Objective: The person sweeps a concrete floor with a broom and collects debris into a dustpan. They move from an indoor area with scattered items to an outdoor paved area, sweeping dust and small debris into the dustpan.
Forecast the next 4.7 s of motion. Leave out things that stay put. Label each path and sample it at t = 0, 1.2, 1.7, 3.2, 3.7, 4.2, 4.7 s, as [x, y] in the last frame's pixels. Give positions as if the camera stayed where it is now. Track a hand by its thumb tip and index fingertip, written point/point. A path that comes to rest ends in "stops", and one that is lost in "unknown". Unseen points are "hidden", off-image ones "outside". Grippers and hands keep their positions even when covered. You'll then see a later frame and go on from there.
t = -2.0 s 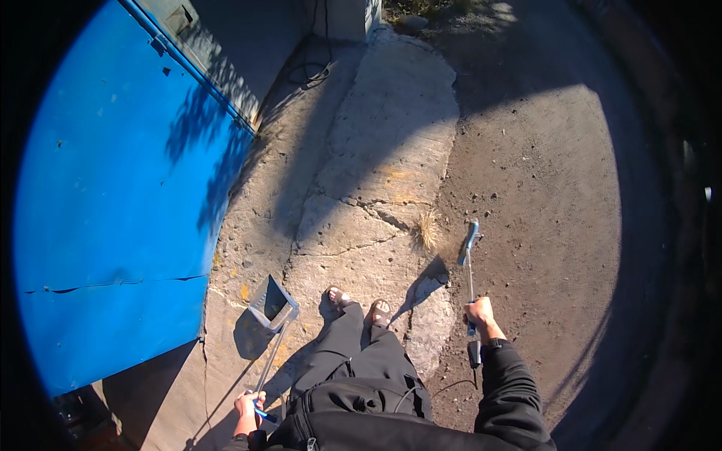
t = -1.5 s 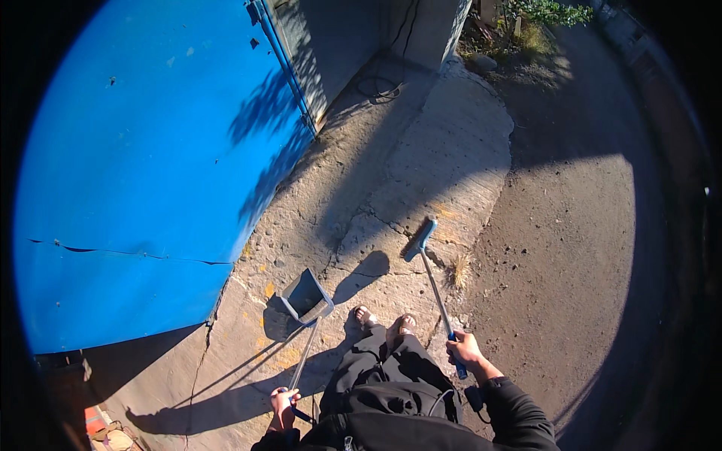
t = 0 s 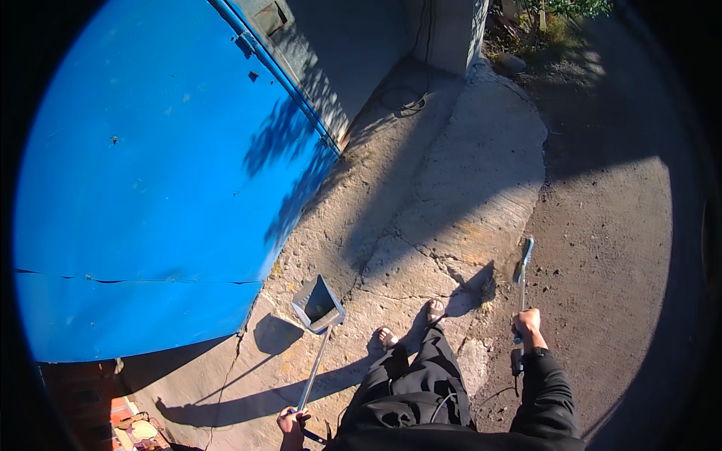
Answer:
blue broom with metal handle: [523, 284] [472, 258] [570, 283] [493, 228] [577, 245] [496, 212] [560, 237]
gray long-handled dustpan: [319, 309] [343, 322] [365, 279] [383, 246] [409, 220] [409, 232] [407, 230]
left hand: [301, 412]/[295, 409] [312, 412]/[305, 409] [324, 378]/[315, 375] [335, 326]/[328, 322] [348, 313]/[341, 309] stops
right hand: [517, 317]/[516, 321] [491, 301]/[491, 293] [550, 314]/[551, 316] [520, 272]/[517, 268] [559, 288]/[559, 292] [518, 267]/[513, 259] [563, 267]/[564, 268]

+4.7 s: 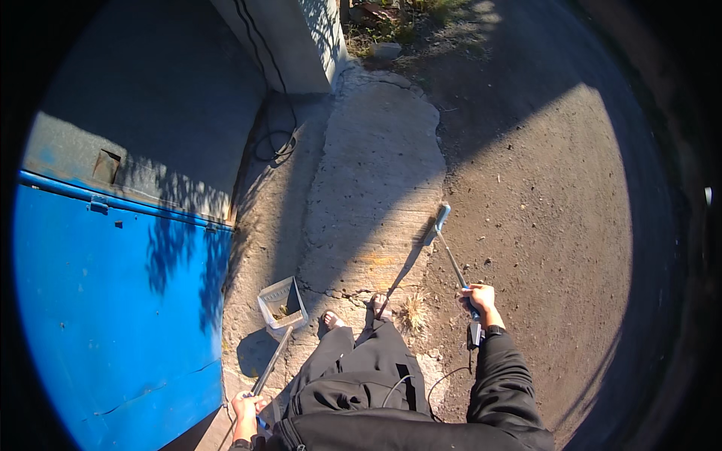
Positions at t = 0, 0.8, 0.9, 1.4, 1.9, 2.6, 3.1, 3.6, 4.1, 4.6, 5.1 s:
blue broom with metal handle: [451, 258] [311, 247] [278, 255] [266, 250] [388, 207] [239, 198] [332, 163] [400, 145] [353, 160] [398, 142] [318, 139]
gray long-handled dustpan: [283, 310] [284, 309] [280, 308] [261, 309] [253, 284] [257, 281] [259, 268] [264, 200] [271, 198] [271, 196] [271, 190]
left hand: [259, 397]/[254, 395] [265, 394]/[256, 394] [264, 394]/[256, 394] [254, 397]/[250, 395] [248, 363]/[244, 362] [255, 374]/[251, 375] [241, 352]/[235, 352] [233, 296]/[225, 295] [231, 280]/[225, 278] [235, 276]/[229, 274] [239, 273]/[232, 271]
right hand: [462, 291]/[464, 290] [347, 298]/[345, 294] [317, 299]/[314, 294] [297, 276]/[298, 275] [385, 236]/[383, 238] [265, 220]/[266, 217] [360, 188]/[364, 183] [402, 181]/[402, 179] [383, 191]/[386, 188] [396, 166]/[396, 170] [345, 162]/[344, 163]

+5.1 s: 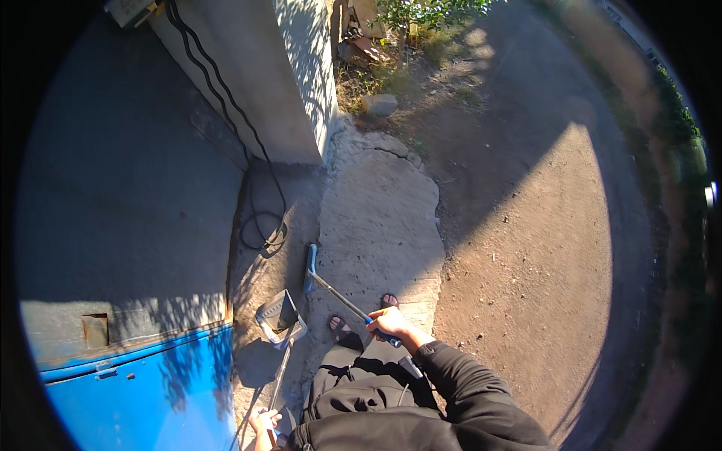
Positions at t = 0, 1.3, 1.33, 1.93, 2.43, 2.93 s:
blue broom with metal handle: [336, 293] [392, 260] [381, 261] [380, 267] [458, 259] [386, 265]
gray long-handled dustpan: [282, 322] [296, 308] [296, 310] [296, 314] [312, 283] [314, 284]
left hand: [275, 413]/[268, 412] [284, 404]/[277, 404] [284, 404]/[277, 404] [275, 402]/[268, 402] [279, 382]/[271, 381] [277, 380]/[272, 377]
right hand: [371, 327]/[369, 323] [421, 304]/[421, 303] [410, 304]/[409, 302] [413, 302]/[409, 292] [455, 294]/[455, 295] [419, 307]/[417, 301]

